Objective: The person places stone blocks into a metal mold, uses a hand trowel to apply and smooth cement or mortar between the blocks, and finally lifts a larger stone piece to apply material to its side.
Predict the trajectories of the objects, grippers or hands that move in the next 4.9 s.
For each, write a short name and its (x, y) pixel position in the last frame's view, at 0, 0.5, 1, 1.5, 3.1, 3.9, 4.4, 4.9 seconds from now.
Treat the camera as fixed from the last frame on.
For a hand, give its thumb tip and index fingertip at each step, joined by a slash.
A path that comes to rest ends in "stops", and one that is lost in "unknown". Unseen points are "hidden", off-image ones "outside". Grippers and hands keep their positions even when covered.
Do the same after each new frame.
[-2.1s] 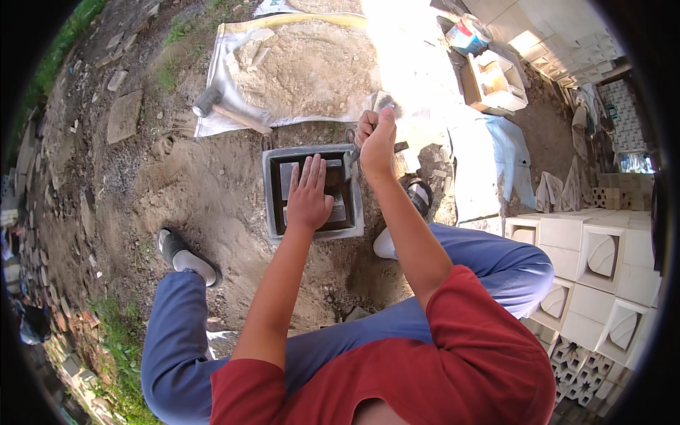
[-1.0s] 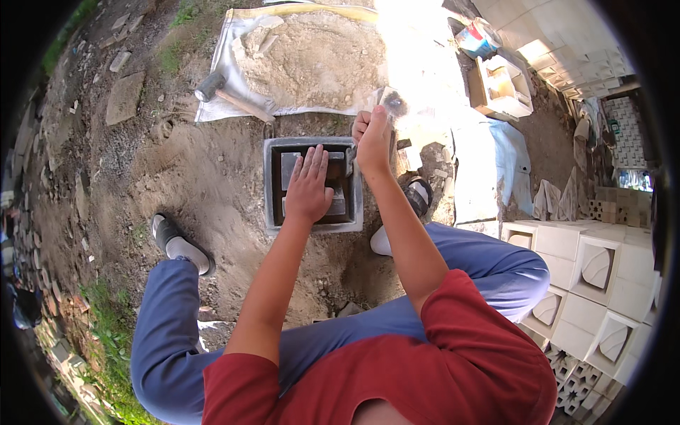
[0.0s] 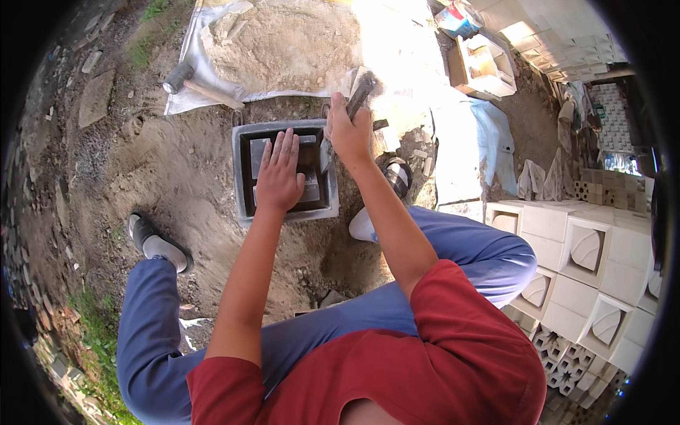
metal hand trowel with a dark handle: (345, 119) (342, 132) (343, 130) (347, 128) (333, 113) (348, 149) (354, 166) (361, 164)
right hand: (335, 95)/(334, 123) (335, 110)/(328, 135) (336, 107)/(329, 128) (337, 102)/(330, 125) (325, 94)/(323, 124) (334, 135)/(328, 154) (335, 146)/(325, 159) (356, 136)/(350, 166)

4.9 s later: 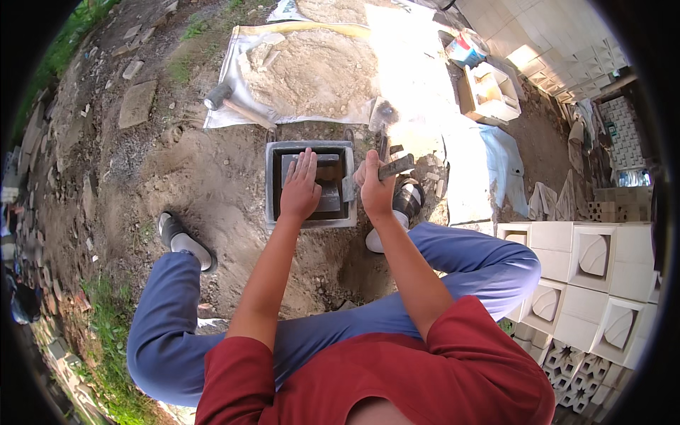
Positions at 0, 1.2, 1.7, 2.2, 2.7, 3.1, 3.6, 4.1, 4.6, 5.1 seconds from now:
metal hand trowel with a dark handle: (376, 175) (427, 188) (425, 190) (430, 189) (429, 190) (423, 191) (424, 189) (420, 189) stops
left hand: (315, 183)/(311, 153) (324, 181)/(315, 177) (332, 186)/(324, 180) (328, 187)/(330, 182) (330, 186)/(332, 180) (329, 189)/(333, 178) (332, 190)/(331, 179) (332, 188)/(321, 178) (343, 185)/(316, 186) (347, 180)/(318, 181)
right hand: (372, 152)/(367, 177) (428, 164)/(419, 191) (425, 165)/(418, 193) (432, 166)/(421, 190) (430, 165)/(421, 192) (423, 167)/(419, 193) (423, 166)/(419, 194) (419, 166)/(412, 192) (412, 167)/(408, 193) (413, 168)/(408, 194)

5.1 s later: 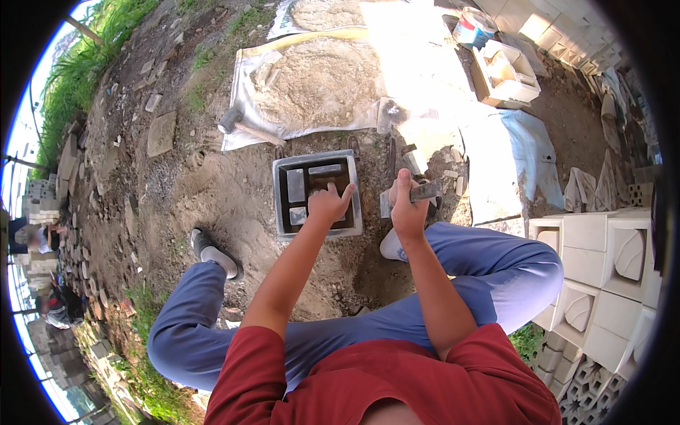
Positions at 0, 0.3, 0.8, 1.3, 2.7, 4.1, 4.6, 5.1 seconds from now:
metal hand trowel with a dark handle: (409, 195) (407, 196) (388, 160) (360, 142) (358, 149) (362, 152) (356, 151) (347, 149)
left hand: (353, 188)/(329, 190) (351, 187)/(328, 190) (316, 184)/(305, 169) (328, 190)/(315, 167) unknown
right hand: (403, 171)/(402, 200) (401, 173)/(401, 202) (380, 134)/(383, 165) (349, 124)/(353, 145) (349, 133)/(350, 154) (351, 134)/(348, 155) (346, 136)/(346, 156) (333, 134)/(348, 154)

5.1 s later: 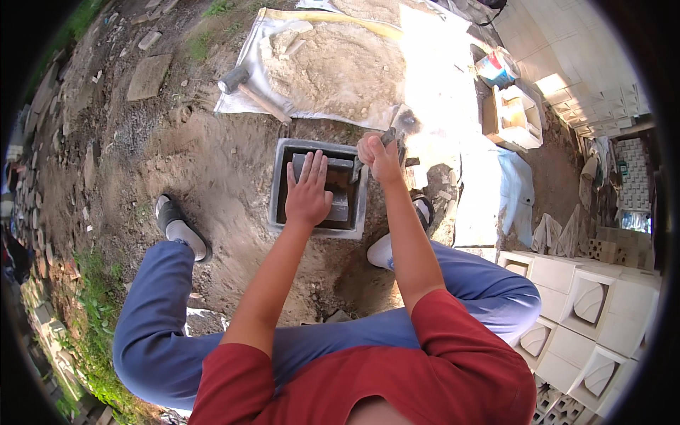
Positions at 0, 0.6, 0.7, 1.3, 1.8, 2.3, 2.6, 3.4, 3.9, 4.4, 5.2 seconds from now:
metal hand trowel with a dark handle: (373, 151) (379, 152) (374, 150) (376, 148) (380, 140) (382, 148) (370, 182) (385, 186) (368, 180) (372, 180) (370, 191)
right hand: (364, 132)/(371, 156) (371, 126)/(371, 151) (368, 128)/(367, 152) (367, 124)/(364, 149) (372, 116)/(370, 141) (376, 122)/(371, 151) (366, 153)/(360, 174) (374, 162)/(364, 183) (367, 155)/(359, 177) (367, 156)/(358, 176) (368, 164)/(357, 184)

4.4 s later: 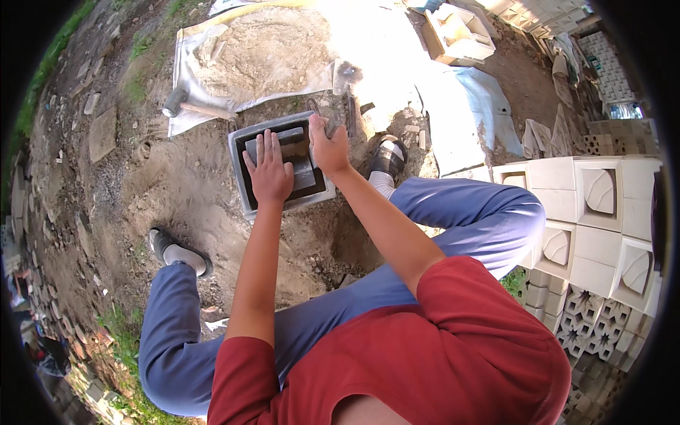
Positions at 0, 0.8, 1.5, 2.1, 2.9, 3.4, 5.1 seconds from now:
metal hand trowel with a dark handle: (325, 136) (326, 147) (318, 135) (330, 159) (327, 140) (322, 124) (319, 109)
right hand: (311, 115)/(311, 138) (313, 122)/(312, 145) (304, 116)/(308, 140) (314, 139)/(314, 162) (314, 126)/(312, 152) (312, 108)/(311, 134) (308, 95)/(310, 115)

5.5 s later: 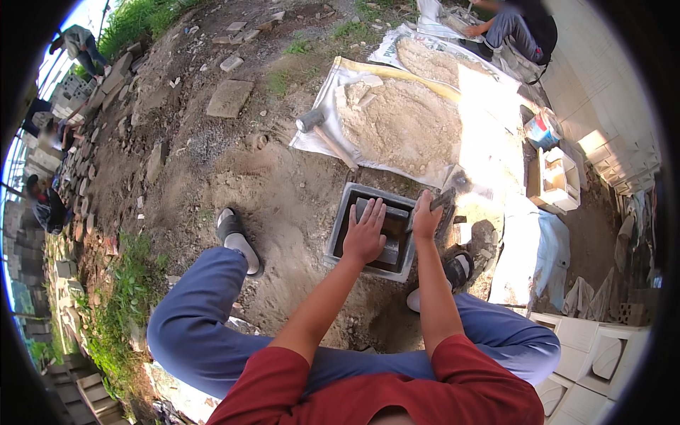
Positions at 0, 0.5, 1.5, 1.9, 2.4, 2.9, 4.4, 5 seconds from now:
metal hand trowel with a dark handle: (430, 207) (428, 203) (432, 198) (438, 196) (446, 182) (440, 171) (420, 184) (419, 198)
left hand: (383, 235)/(382, 204) (381, 236)/(381, 204) (387, 247)/(379, 225) (398, 243)/(383, 239) (397, 243)/(388, 243) (374, 224)/(370, 199) (357, 211)/(336, 195) (357, 212)/(335, 195)
right hand: (427, 188)/(419, 205) (423, 188)/(416, 204) (427, 180)/(421, 200) (441, 171)/(437, 190) (439, 160)/(443, 183) (467, 161)/(441, 170) (405, 178)/(412, 196) (406, 189)/(408, 205)

